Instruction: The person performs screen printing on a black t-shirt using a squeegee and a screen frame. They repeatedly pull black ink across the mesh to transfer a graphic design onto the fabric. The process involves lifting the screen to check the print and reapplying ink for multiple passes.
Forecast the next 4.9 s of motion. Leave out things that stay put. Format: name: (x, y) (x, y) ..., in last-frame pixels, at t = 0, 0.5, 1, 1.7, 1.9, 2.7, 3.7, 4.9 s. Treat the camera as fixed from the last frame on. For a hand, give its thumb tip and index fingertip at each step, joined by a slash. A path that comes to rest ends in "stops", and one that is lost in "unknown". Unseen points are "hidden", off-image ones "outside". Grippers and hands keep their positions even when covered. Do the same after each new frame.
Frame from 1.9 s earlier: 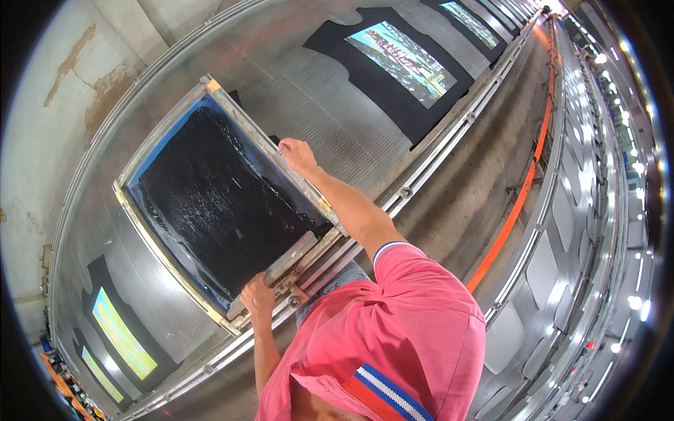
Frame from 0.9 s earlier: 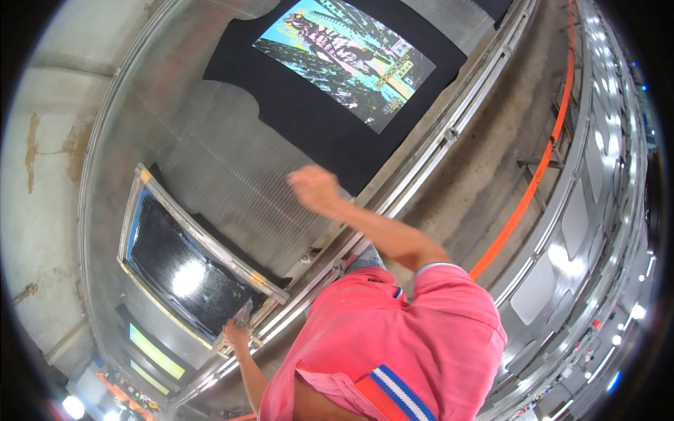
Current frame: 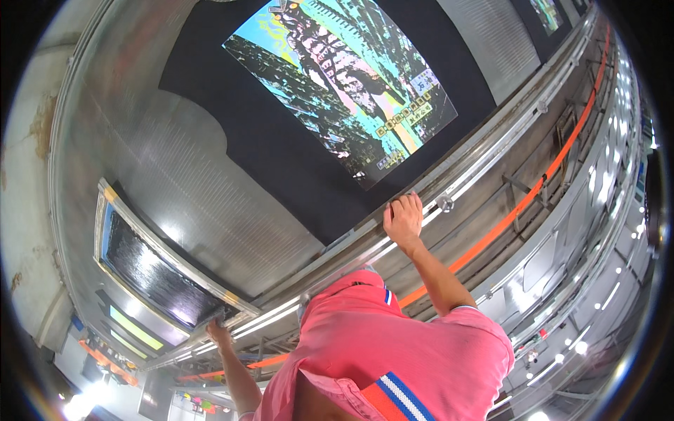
wooden squeegee: (210, 323) (210, 326) (208, 323) (200, 311) (202, 306) (203, 308) (220, 326) (199, 314)
screen printing frame with black ink: (158, 272) (158, 272) (158, 272) (158, 272) (158, 272) (170, 272) (173, 259) (194, 218)
left hand: (219, 324)/(217, 317) (218, 324)/(218, 316) (216, 318)/(212, 311) (207, 316)/(198, 309) (207, 312)/(200, 307) (205, 311)/(202, 305) (216, 332)/(217, 324) (198, 317)/(197, 311)
right hand: (389, 206)/(393, 206) (388, 205)/(393, 204) (386, 195)/(389, 195) (371, 208)/(373, 208) (296, 269)/(302, 264) (254, 321)/(260, 315) (231, 319)/(238, 313) (186, 227)/(189, 218)

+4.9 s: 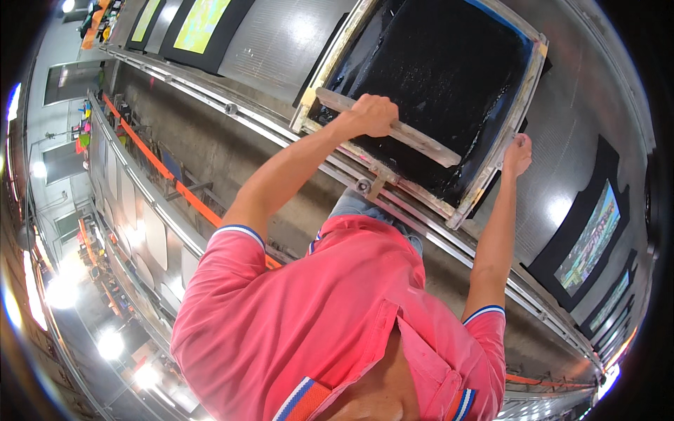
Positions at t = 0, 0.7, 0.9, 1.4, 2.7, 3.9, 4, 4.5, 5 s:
wooden squeegee: (388, 126) (418, 102) (432, 104) (431, 118) (455, 55) (385, 155) (389, 152) (472, 23) (465, 37)
screen printing frame with black ink: (427, 89) (440, 78) (440, 80) (437, 80) (426, 93) stops
left hand: (384, 126)/(390, 121) (408, 109)/(414, 105) (430, 113)/(432, 105) (433, 125)/(430, 117) (410, 28)/(421, 31) (347, 132)/(362, 127) (348, 128)/(360, 125) outside (426, 7)/(431, 6)
right hand: (519, 135)/(519, 135) (526, 145)/(525, 143) (524, 147)/(524, 145) (530, 154)/(536, 154) (487, 85)/(495, 85) (425, 186)/(425, 181) (427, 183)/(430, 174) (510, 51)/(510, 45) (501, 64)/(506, 61)

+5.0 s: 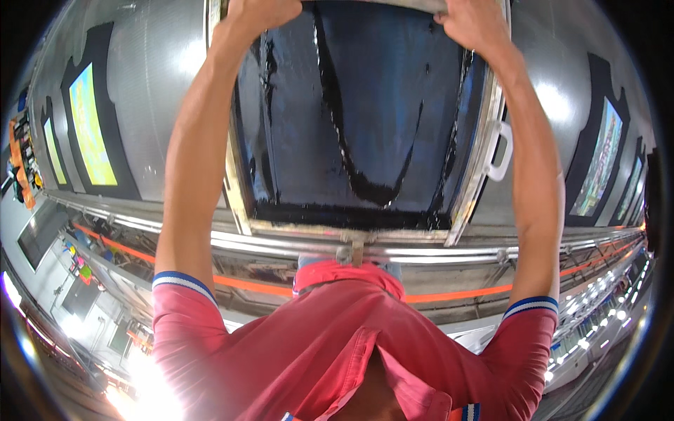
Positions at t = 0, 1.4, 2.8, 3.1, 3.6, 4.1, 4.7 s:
wooden squeegee: (371, 1) hidden hidden (358, 87) (359, 201) (362, 151) outside
left hand: outside outside outside (282, 87)/(300, 69) (334, 205)/(333, 196) (341, 155)/(340, 150) outside
right hand: (443, 15)/(447, 6) outside outside (437, 98)/(430, 82) (418, 220)/(413, 196) (494, 107)/(502, 92) (510, 132)/(508, 126)

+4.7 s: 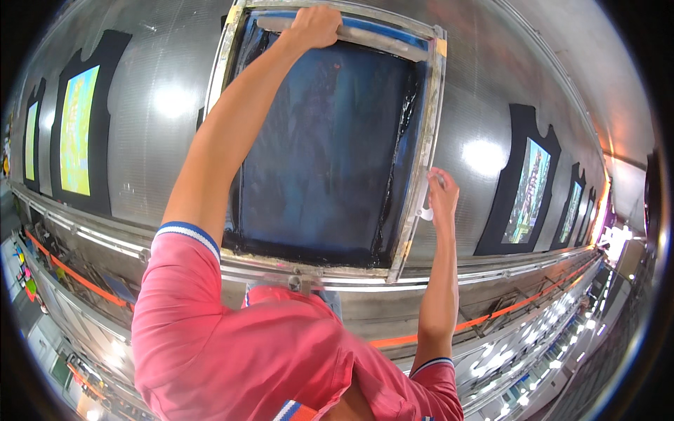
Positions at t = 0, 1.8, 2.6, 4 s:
wooden squeegee: (343, 37) (201, 252) (149, 240) (199, 40)
screen printing frame with black ink: (324, 137) (253, 125) (226, 135) (181, 147)
left hand: (327, 31)/(335, 26) (196, 254)/(195, 250) (137, 236)/(146, 227) (165, 55)/(170, 39)
right hand: (430, 173)/(430, 170) (358, 169)/(366, 162) (323, 171)/(328, 164) (237, 55)/(249, 37)

